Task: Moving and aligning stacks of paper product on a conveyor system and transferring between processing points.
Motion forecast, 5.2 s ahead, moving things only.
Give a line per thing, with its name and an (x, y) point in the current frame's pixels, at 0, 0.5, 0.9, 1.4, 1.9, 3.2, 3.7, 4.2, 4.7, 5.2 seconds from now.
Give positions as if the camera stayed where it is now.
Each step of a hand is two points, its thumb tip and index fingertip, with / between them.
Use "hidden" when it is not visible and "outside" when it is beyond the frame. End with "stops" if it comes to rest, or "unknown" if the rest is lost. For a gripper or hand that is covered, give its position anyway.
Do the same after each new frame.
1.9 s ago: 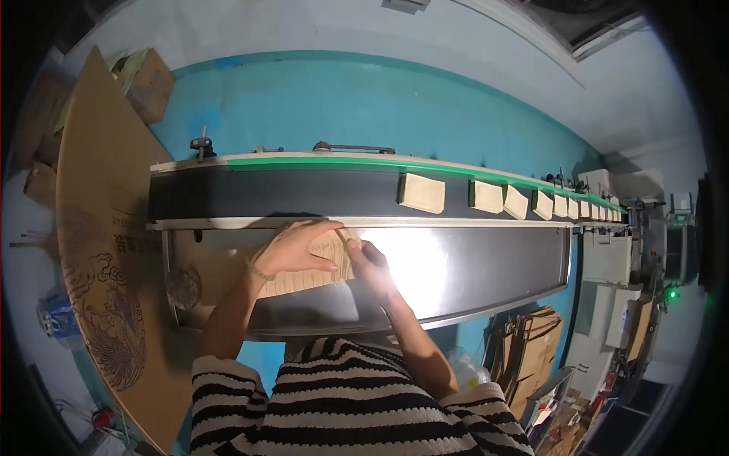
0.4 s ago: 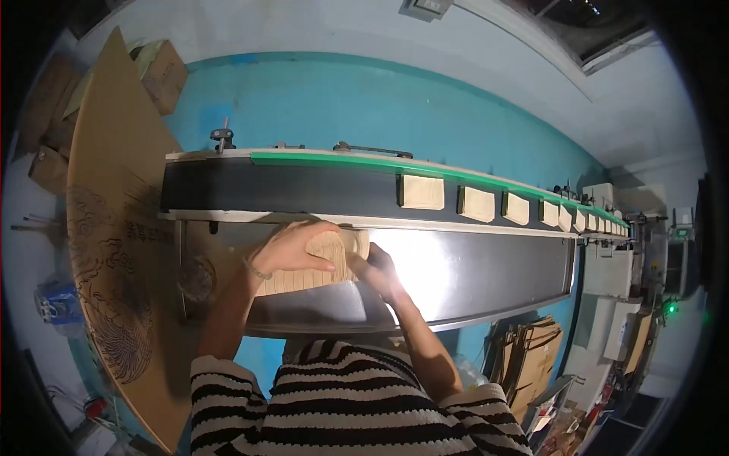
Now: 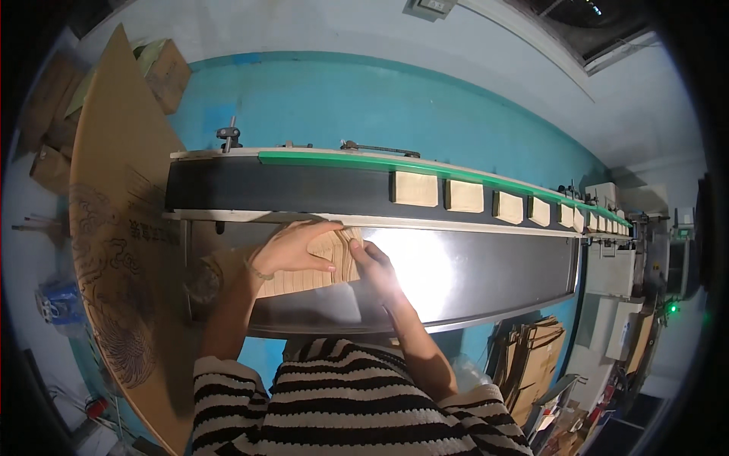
row of folded tan paper napkins: (292, 266) (285, 271) (282, 267) (273, 269) (265, 272) (256, 273) (255, 279) (248, 282) (252, 282) (262, 282)
small tan napkin bundle: hidden (366, 235) (413, 191) (413, 191) (413, 191) hidden hidden hidden hidden hidden
small tan napkin bundle: hidden hidden hidden hidden hidden hidden hidden (315, 227) (459, 211) (459, 211)
left hand: (335, 271)/(341, 226) (331, 272)/(335, 234) (323, 271)/(327, 228) (312, 271)/(315, 231) (303, 274)/(304, 236) (281, 279)/(280, 240) (275, 286)/(267, 245) (276, 290)/(267, 254) (241, 309)/(219, 304) (289, 294)/(242, 264)
right hand: (350, 242)/(347, 245) (374, 235)/(370, 241) (344, 241)/(338, 247) (318, 247)/(322, 249) (300, 252)/(311, 252) (290, 251)/(292, 253) (273, 256)/(286, 253) (311, 241)/(309, 242) (276, 263)/(275, 264) (327, 240)/(323, 240)

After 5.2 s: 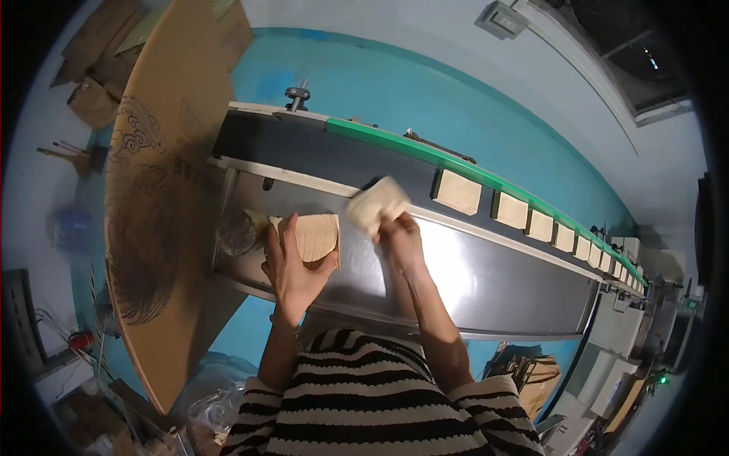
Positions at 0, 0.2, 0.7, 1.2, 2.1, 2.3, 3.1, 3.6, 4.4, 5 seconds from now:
row of folded tan paper napkins: (310, 237) (333, 236) (327, 231) (329, 235) (327, 228) (340, 231) (333, 229) (340, 225) hidden hidden
small tan napkin bundle: (377, 205) (421, 176) (421, 176) (421, 176) hidden hidden hidden hidden hidden hidden
small tan napkin bundle: hidden (365, 230) (397, 204) (520, 216) (520, 216) (520, 216) hidden hidden hidden hidden
small tan napkin bundle: hidden hidden hidden hidden (397, 204) (487, 183) (487, 183) (487, 183) hidden hidden
left hand: (334, 257)/(294, 214) (350, 251)/(319, 211) (345, 250)/(317, 207) (341, 255)/(318, 210) (345, 248)/(304, 210) (347, 243)/(320, 213) (344, 245)/(321, 212) (344, 247)/(332, 214) (341, 409)/(338, 400) outside
right hand: (381, 214)/(375, 214) (364, 220)/(365, 221) (395, 212)/(388, 211) (352, 238)/(353, 234) (392, 213)/(385, 215) (354, 222)/(355, 224) (347, 223)/(342, 225) (348, 208)/(347, 214) (333, 392)/(332, 386) outside

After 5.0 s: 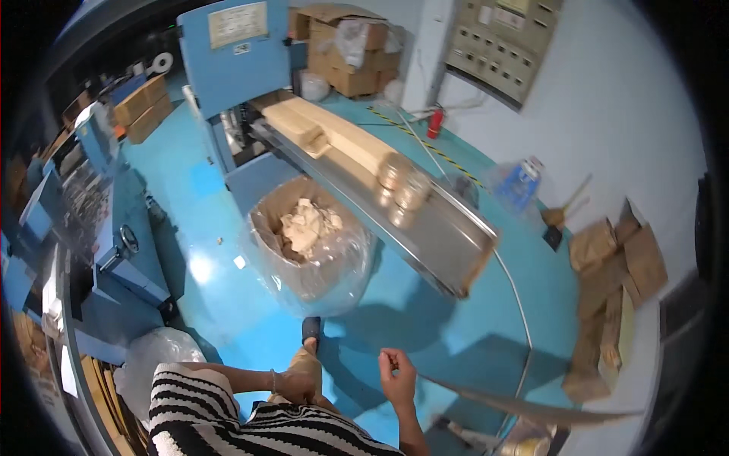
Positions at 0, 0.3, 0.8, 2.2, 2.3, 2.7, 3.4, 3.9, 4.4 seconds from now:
long row of folded tan paper napkins: (342, 139) (342, 139) (342, 139) (354, 116) (355, 114) (355, 122) (358, 125) (366, 134) (411, 168)
tape-wrapped round weight: (406, 203) (406, 203) (413, 200) (313, 136) stops
brownish tape-wrapped round weight: (391, 177) (391, 177) (391, 177) (391, 182) (387, 192) stops
left hand: (303, 396)/(305, 393) (285, 311)/(283, 310) (314, 142)/(311, 131) (378, 143)/(389, 130) (380, 142)/(391, 130) (317, 88)/(316, 87) (317, 93)/(316, 93) (340, 104)/(329, 99) (385, 134)/(373, 123)
right hand: (382, 345)/(383, 344) (319, 219)/(321, 218) (401, 175)/(427, 160) (387, 149)/(402, 148) (397, 145)/(401, 156) (390, 136)/(396, 143) (390, 138)/(396, 144) (394, 151)/(406, 154) (442, 181)/(458, 189)

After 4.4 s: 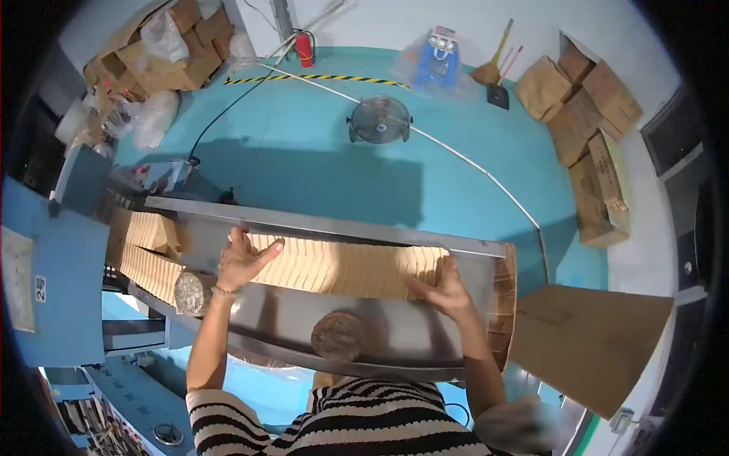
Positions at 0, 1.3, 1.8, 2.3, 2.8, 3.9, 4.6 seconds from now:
long row of folded tan paper napkins: (345, 268) (405, 413) outside (557, 453) (577, 438) (579, 438) (583, 436)
left hand: (270, 250)/(237, 233) (312, 387)/(293, 377) outside (569, 439)/(579, 422) (582, 415)/(595, 400) outside/(575, 455) outside/(573, 453)
right hand: (409, 282)/(432, 262) (463, 411)/(497, 393) outside outside outside stops

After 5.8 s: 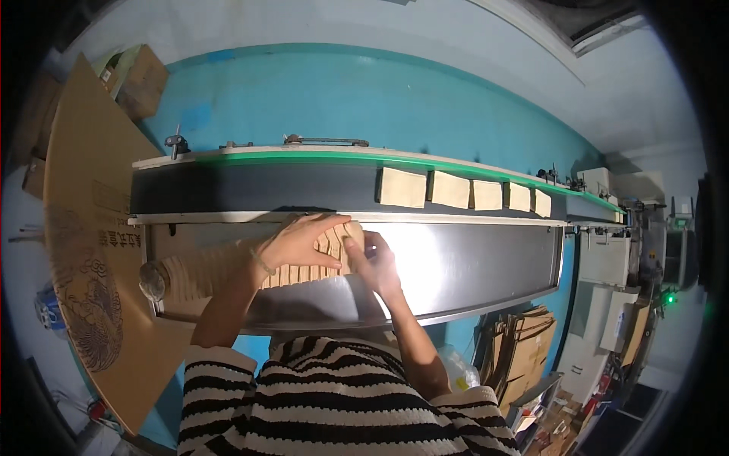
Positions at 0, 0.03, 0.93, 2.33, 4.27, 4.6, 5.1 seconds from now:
long row of folded tan paper napkins: (264, 264) (264, 265) (252, 268) (237, 270) (210, 266) (204, 273) (206, 273)
small tan napkin bundle: hidden hidden hidden hidden (208, 225) (191, 234) (191, 234)
small tan napkin bundle: hidden hidden hidden hidden hidden (211, 264) (298, 232)
left hand: (341, 266)/(347, 223) (340, 266)/(346, 222) (319, 271)/(324, 229) (292, 279)/(300, 226) (252, 276)/(255, 234) (246, 279)/(249, 239) (238, 283)/(242, 237)
right hand: (357, 236)/(362, 239) (356, 240)/(361, 241) (323, 249)/(337, 240) (295, 253)/(317, 248) (299, 222)/(301, 228) (266, 255)/(280, 259) (249, 258)/(266, 255)

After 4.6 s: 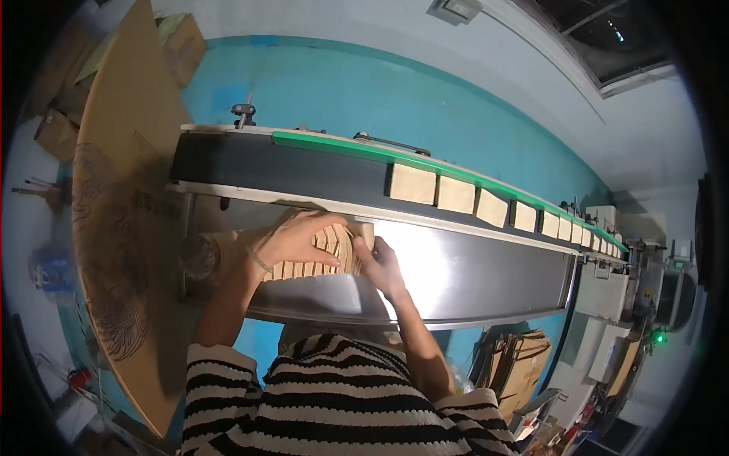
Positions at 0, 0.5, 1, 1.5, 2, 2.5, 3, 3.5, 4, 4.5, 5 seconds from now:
long row of folded tan paper napkins: (287, 253) (284, 254) (276, 255) (269, 254) (276, 256) (262, 260) (260, 260) (259, 260) (251, 263) (256, 271) (283, 255)
small tan napkin bundle: (363, 239) (486, 218) (486, 218) (486, 218) (486, 218) (486, 218) hidden hidden hidden hidden hidden
small tan napkin bundle: hidden (330, 243) (432, 209) (432, 209) (432, 209) (432, 209) (432, 209) hidden hidden hidden hidden
small tan napkin bundle: hidden hidden (329, 240) (334, 244) (543, 229) stops
small tan napkin bundle: hidden hidden hidden hidden hidden hidden hidden (313, 245) (432, 199) stops
small tan napkin bundle: hidden hidden hidden hidden hidden hidden hidden hidden hidden (314, 248) (354, 177)
left hand: (338, 262)/(343, 223) (328, 266)/(337, 220) (316, 266)/(322, 223) (311, 262)/(312, 223) (313, 266)/(317, 226) (300, 269)/(302, 228) (292, 271)/(295, 232) (284, 272)/(288, 234) (267, 285)/(249, 258) (277, 294)/(225, 270) (304, 275)/(262, 239)
right hand: (355, 241)/(359, 247) (339, 242)/(348, 242) (324, 239)/(336, 238) (338, 231)/(344, 227) (346, 226)/(351, 225) (331, 219)/(330, 227) (319, 224)/(322, 230) (292, 252)/(304, 251) (279, 259)/(295, 249) (286, 263)/(288, 261) (368, 217)/(362, 223)

